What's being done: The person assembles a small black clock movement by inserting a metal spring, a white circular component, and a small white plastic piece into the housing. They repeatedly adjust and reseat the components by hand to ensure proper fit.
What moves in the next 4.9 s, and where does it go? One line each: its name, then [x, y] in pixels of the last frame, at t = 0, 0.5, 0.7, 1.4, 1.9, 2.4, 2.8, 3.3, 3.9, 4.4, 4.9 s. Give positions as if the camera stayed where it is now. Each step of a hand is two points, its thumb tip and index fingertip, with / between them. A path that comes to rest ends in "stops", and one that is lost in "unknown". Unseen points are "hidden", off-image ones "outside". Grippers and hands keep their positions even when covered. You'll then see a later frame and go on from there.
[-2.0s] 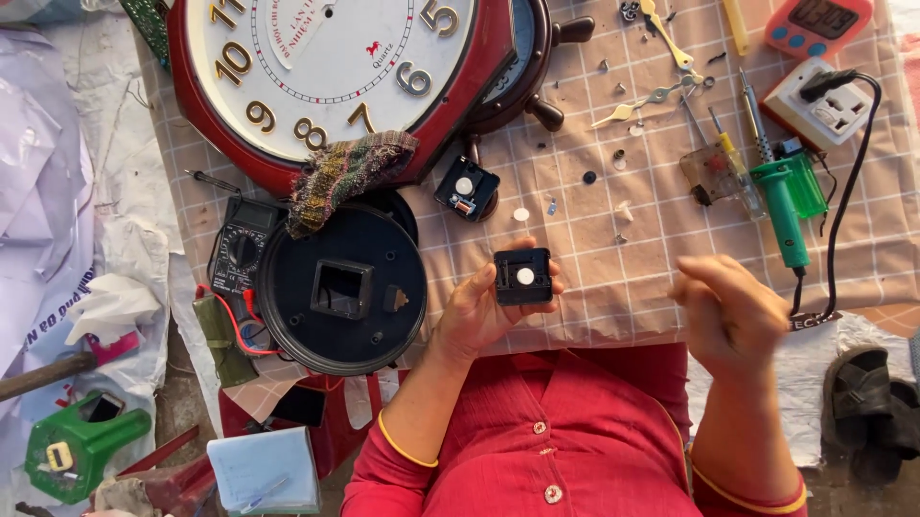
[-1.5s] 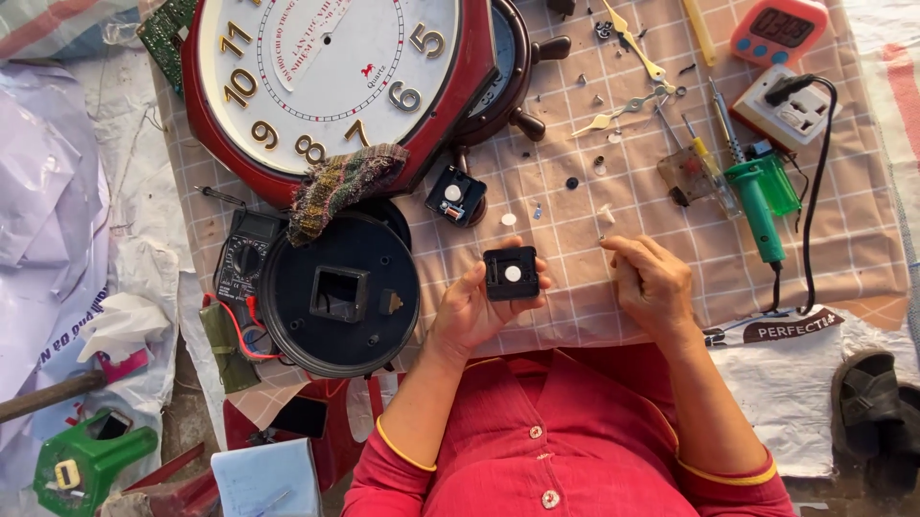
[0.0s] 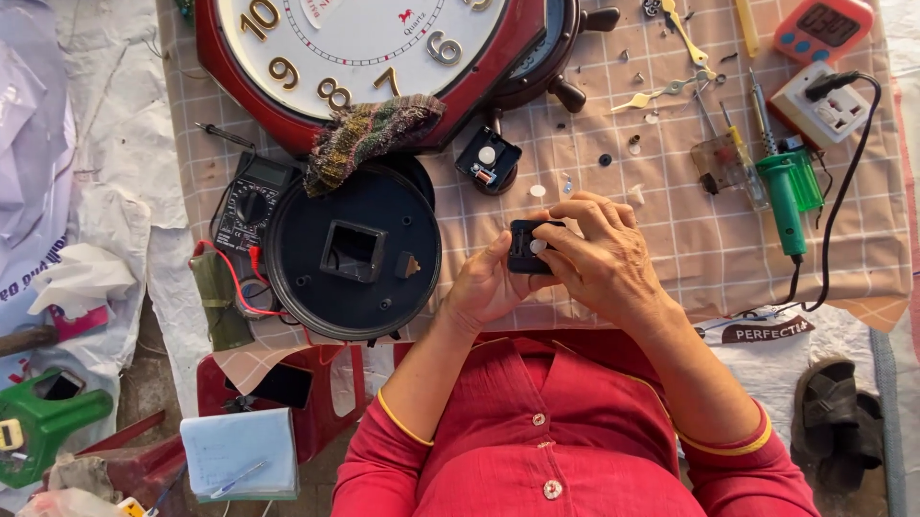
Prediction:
white round plastic gear: [538, 246] [636, 207] [634, 206] [626, 202] stops
left hand: [505, 230]/[546, 209] [509, 232]/[551, 213] [507, 232]/[547, 210] [510, 232]/[550, 209] [504, 233]/[544, 210] [505, 235]/[545, 212] [514, 239]/[550, 217] [515, 242]/[553, 212] [518, 248]/[549, 214] [511, 249]/[549, 217] [509, 239]/[553, 215]
right hand: [541, 249]/[539, 234] [645, 216]/[648, 192] [597, 248]/[583, 240] [558, 266]/[550, 251] [569, 265]/[559, 248] [582, 258]/[571, 244] [645, 231]/[637, 214] [648, 228]/[636, 223] [647, 230]/[632, 227] stops

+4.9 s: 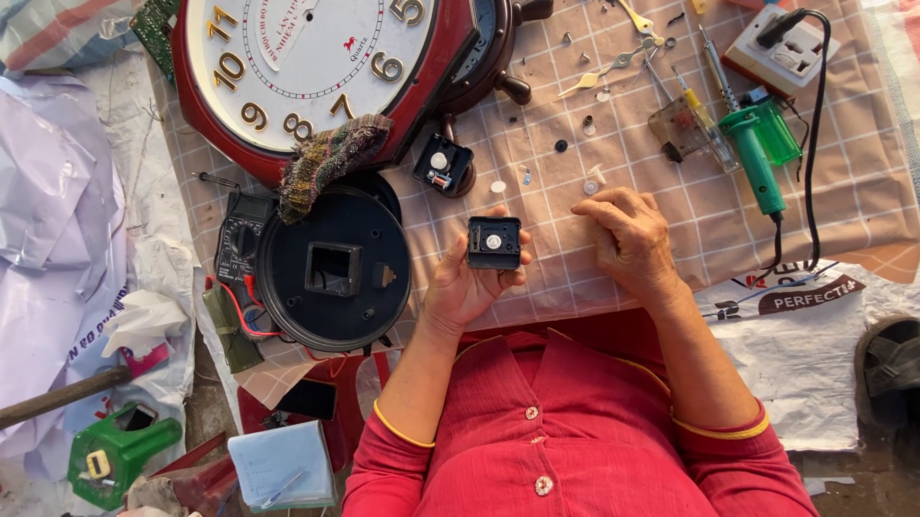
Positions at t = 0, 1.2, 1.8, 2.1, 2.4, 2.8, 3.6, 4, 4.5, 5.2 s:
right hand: [590, 211]/[578, 212] [592, 209]/[578, 209] [590, 208]/[574, 210] [590, 209]/[573, 211] [589, 209]/[573, 211] [587, 210]/[573, 211] [583, 210]/[571, 211] [584, 209]/[570, 212] [583, 210]/[570, 212] [610, 197]/[596, 185]

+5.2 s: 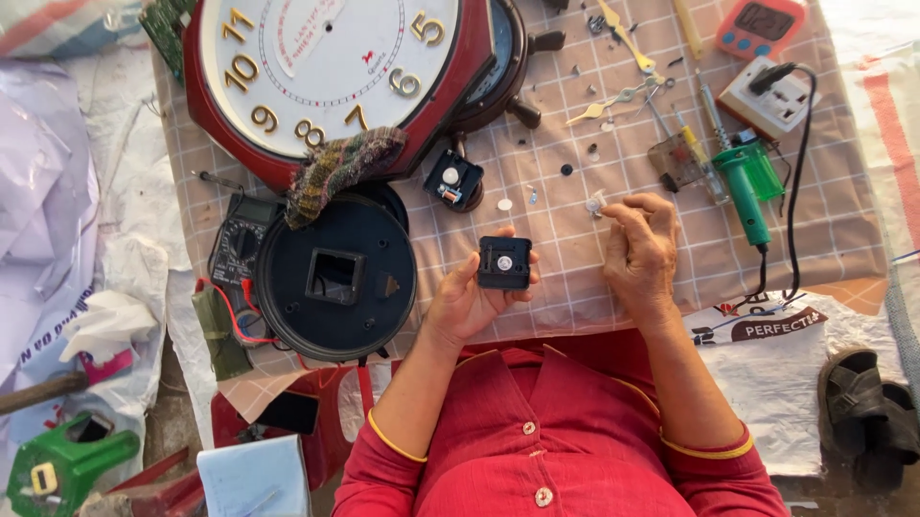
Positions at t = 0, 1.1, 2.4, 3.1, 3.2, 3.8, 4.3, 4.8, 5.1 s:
black square clock movement housing: [505, 263] [533, 227] [537, 220] [526, 219] [524, 219] [526, 219] [529, 222] stops
left hand: [475, 255]/[513, 228] [504, 215]/[545, 199] [508, 206]/[551, 192] [499, 208]/[543, 190] [498, 208]/[540, 189] [500, 210]/[536, 187] [501, 212]/[540, 191] stops
right hand: [615, 223]/[603, 212] [593, 192]/[591, 187] [600, 174]/[595, 177] [581, 190]/[573, 189] [574, 199]/[573, 190] [587, 202]/[579, 202] [595, 198]/[585, 197] [599, 203]/[588, 191] [603, 203]/[598, 189]

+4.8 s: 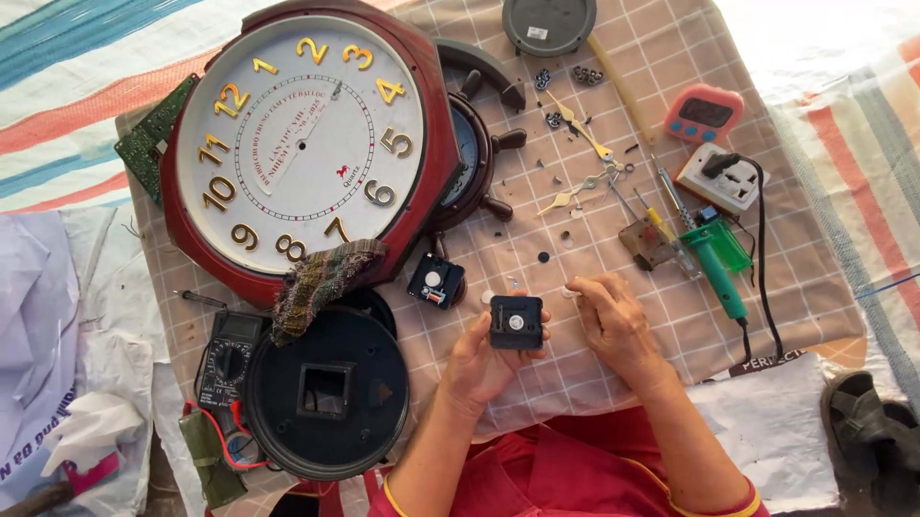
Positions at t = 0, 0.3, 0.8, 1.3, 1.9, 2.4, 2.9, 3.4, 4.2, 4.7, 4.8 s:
small white plastic shaft piece: hidden [583, 297] [586, 299] [584, 299] [591, 309] [567, 303] hidden hidden [550, 304] stops
right hand: [581, 296]/[569, 286] [585, 297]/[578, 285] [605, 286]/[595, 278] [594, 301]/[587, 288] [587, 316]/[594, 299] [570, 317]/[562, 301] [553, 318]/[554, 304] [596, 291]/[589, 284] [584, 300]/[582, 299] [575, 298]/[575, 299] [576, 299]/[574, 300]

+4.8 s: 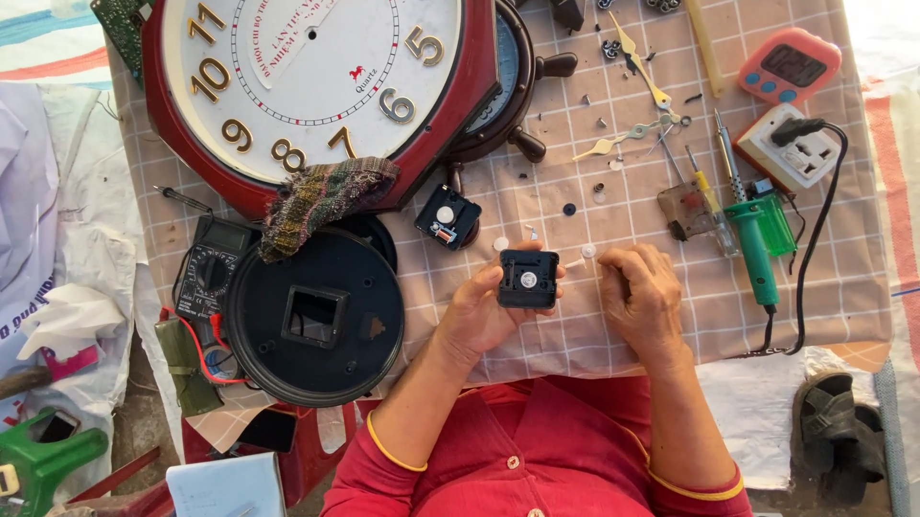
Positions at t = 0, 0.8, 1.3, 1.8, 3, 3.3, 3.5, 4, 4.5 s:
black square clock movement housing: [528, 279] [493, 270] [500, 270] [508, 276] stops
small metal spring strip: [530, 231] [546, 252] [558, 268] hidden hidden hidden hidden hidden hidden
left hand: [499, 271]/[541, 240] [459, 265]/[502, 235] [466, 264]/[511, 234] [478, 271]/[518, 240] [479, 270]/[518, 242] stops
right hand: [602, 262]/[601, 263] [533, 241]/[523, 221] [557, 267]/[557, 266] [534, 249]/[531, 257] [529, 253]/[517, 260] [528, 255]/[519, 263] [532, 256]/[525, 264] [538, 253]/[520, 260] [542, 256]/[532, 266]

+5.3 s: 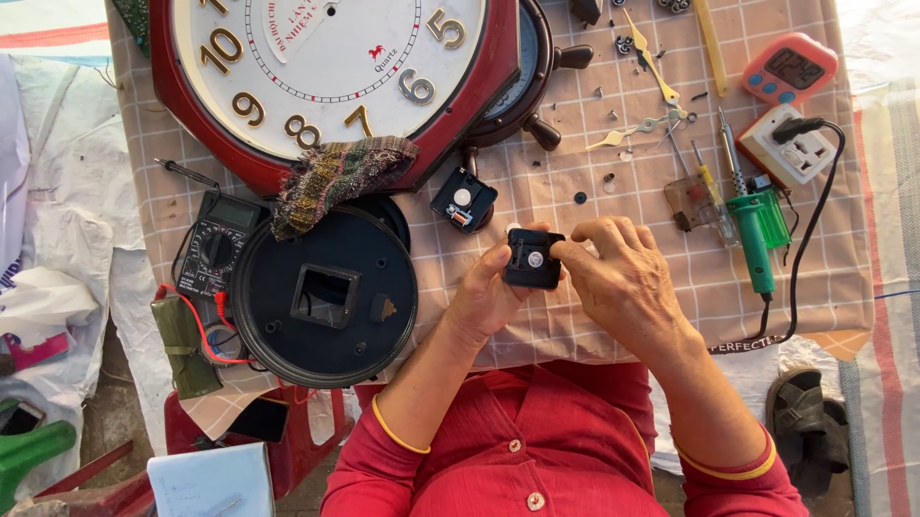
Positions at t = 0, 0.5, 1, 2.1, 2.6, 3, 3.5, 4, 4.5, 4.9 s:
black square clock movement housing: [533, 258] [531, 259] [536, 253] [556, 230] [556, 218] [545, 235] [535, 251] [533, 256] stops
left hand: [503, 251]/[543, 224] [504, 252]/[544, 225] [508, 247]/[546, 222] [529, 223]/[561, 210] [521, 206]/[559, 197] [517, 226]/[551, 201] [507, 242]/[546, 218] [506, 248]/[543, 224] stops
right hand: [571, 254]/[561, 256] [598, 249]/[576, 250] [606, 243]/[589, 247] [622, 226]/[609, 232] [629, 224]/[615, 231] [618, 240]/[607, 241] [638, 244]/[623, 241] [582, 213]/[580, 197] [607, 203]/[608, 188] [626, 205]/[623, 192]

